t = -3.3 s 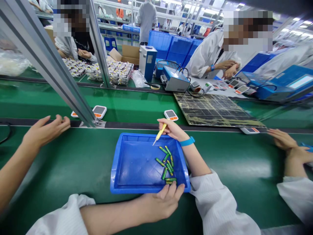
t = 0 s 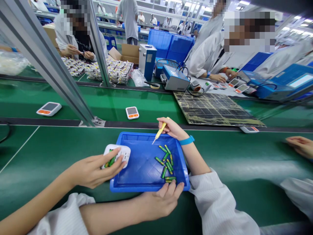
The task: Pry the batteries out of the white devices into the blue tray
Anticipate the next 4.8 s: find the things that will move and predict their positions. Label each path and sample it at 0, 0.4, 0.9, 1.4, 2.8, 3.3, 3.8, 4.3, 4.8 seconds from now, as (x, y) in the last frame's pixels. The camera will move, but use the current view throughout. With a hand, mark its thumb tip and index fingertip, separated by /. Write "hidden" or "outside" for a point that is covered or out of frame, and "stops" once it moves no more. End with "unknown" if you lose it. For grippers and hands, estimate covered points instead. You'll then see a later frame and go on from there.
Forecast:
yellow pry tool: (160, 132) (160, 132) (160, 132) (160, 132) (160, 129) (160, 128) (158, 124) (169, 151) (169, 177)
white device with orange buttons: (117, 155) (117, 155) (117, 155) (145, 156) (153, 155) (153, 152) (143, 153) (140, 150) (140, 151)
left hand: (106, 168)/(119, 166) (151, 186)/(156, 173) (157, 171)/(160, 159) (145, 166)/(151, 149) (154, 166)/(156, 136) (158, 174)/(158, 135) (138, 132)/(159, 151) (141, 145)/(150, 139) (115, 147)/(123, 142)
right hand: (157, 119)/(161, 128) (157, 119)/(161, 127) (157, 119)/(161, 128) (157, 120)/(160, 128) (159, 113)/(159, 126) (159, 113)/(159, 126) (163, 109)/(157, 122) (156, 149)/(164, 150) (154, 165)/(159, 175)

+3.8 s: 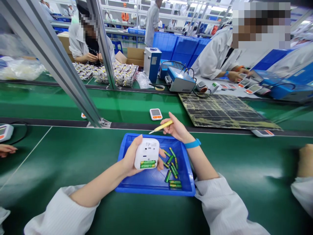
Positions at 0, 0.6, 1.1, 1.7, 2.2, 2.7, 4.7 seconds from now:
yellow pry tool: (162, 126) (174, 153) (174, 179) (181, 172) (178, 172) (175, 198) (167, 142)
white device with orange buttons: (147, 154) (145, 152) (144, 152) (145, 154) (144, 153) (145, 152) (149, 138)
left hand: (143, 134)/(164, 153) (145, 146)/(154, 140) (121, 148)/(128, 143) (149, 152)/(154, 146) (149, 153)/(153, 144) (151, 154)/(151, 143) (153, 147)/(153, 135)
right hand: (168, 111)/(162, 124) (160, 151)/(169, 152) (158, 167)/(164, 177) (165, 162)/(170, 172) (163, 165)/(169, 172) (161, 169)/(167, 186) (151, 146)/(163, 137)

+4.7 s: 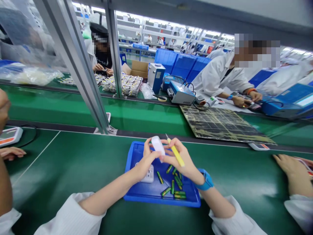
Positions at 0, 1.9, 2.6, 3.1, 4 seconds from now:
yellow pry tool: (175, 151) (186, 171) (196, 174) (193, 175) (179, 166)
white device with orange buttons: (158, 146) (112, 114) stops
white device with orange buttons: (148, 174) (153, 164) (154, 162) (155, 160) (157, 159)
left hand: (161, 155)/(161, 144) (114, 148)/(118, 148) unknown
right hand: (160, 154)/(170, 146) (164, 167)/(175, 172) (173, 163)/(183, 174) (170, 167)/(183, 174) (165, 159)/(165, 158)

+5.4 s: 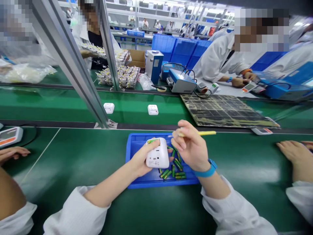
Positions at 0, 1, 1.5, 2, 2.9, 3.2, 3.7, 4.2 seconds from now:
yellow pry tool: (196, 134) (194, 149) (194, 145) (195, 161) (203, 158) (197, 157) (180, 142) (175, 153)
white device with orange buttons: (157, 153) (160, 145) (157, 147) (156, 147) (155, 147) (155, 148) (157, 147) (159, 146)
left hand: (160, 141)/(161, 144) (158, 139)/(163, 135) (160, 138)/(171, 149) unknown
right hand: (178, 129)/(179, 128) (173, 143)/(178, 145) (183, 143)/(180, 148) (171, 155)/(183, 160) (180, 148)/(190, 156) (174, 152)/(185, 157) (170, 140)/(177, 141) (159, 162)/(168, 148)

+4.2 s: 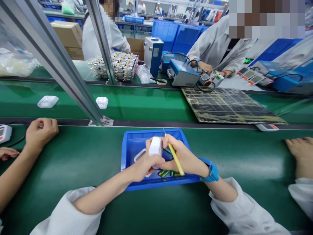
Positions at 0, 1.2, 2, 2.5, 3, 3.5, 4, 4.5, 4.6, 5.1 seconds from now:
yellow pry tool: (174, 155) (168, 141) (199, 160) (205, 191) (216, 188) (187, 168) (184, 178) (190, 153) (189, 153) (188, 172)
white device with orange buttons: (156, 149) (130, 108) stops
white device with orange buttons: (140, 157) (154, 154) (156, 169) (147, 184) (147, 179) (146, 156) (146, 154) (148, 158) stops
left hand: (162, 157)/(157, 161) (154, 146)/(154, 136) (152, 180)/(167, 187) (159, 171)/(145, 210) (144, 176)/(150, 205) (147, 147)/(159, 160) (149, 146)/(158, 160) (151, 146)/(158, 161) (150, 145)/(157, 160) (150, 146)/(157, 164)
right hand: (156, 166)/(167, 149) (159, 129)/(162, 135) (169, 155)/(180, 156) (169, 197)/(184, 195) (176, 194)/(189, 199) (162, 158)/(169, 166) (163, 159)/(167, 169) (167, 156)/(177, 159) (167, 157)/(176, 159) (164, 156)/(173, 167)

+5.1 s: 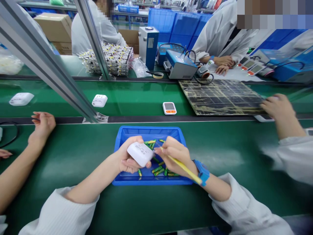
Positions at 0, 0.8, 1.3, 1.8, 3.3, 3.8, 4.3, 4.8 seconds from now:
yellow pry tool: (182, 166) (188, 154) (186, 168) (185, 154) (161, 91) (176, 116) stops
white device with orange buttons: (140, 153) (150, 164) (150, 159) (143, 160) (156, 101) (147, 100) stops
green battery: hidden (126, 139) (126, 139) (126, 139) (126, 139) (126, 139) (131, 142) (138, 146)
green battery: (139, 172) (139, 172) (139, 172) (139, 172) (139, 172) (141, 174) (150, 163) (150, 163)
left hand: (144, 141)/(151, 160) (154, 171)/(154, 152) (157, 164)/(153, 150) (150, 147)/(156, 158) (138, 170)/(142, 168) (140, 173)/(144, 170) (139, 140)/(137, 137) (139, 143)/(139, 136)
right hand: (158, 151)/(167, 162) (158, 147)/(170, 155) (160, 149)/(165, 159) (163, 142)/(161, 143) (157, 88)/(165, 91) (159, 113)/(157, 121) (160, 115)/(158, 124) (159, 116)/(158, 125)

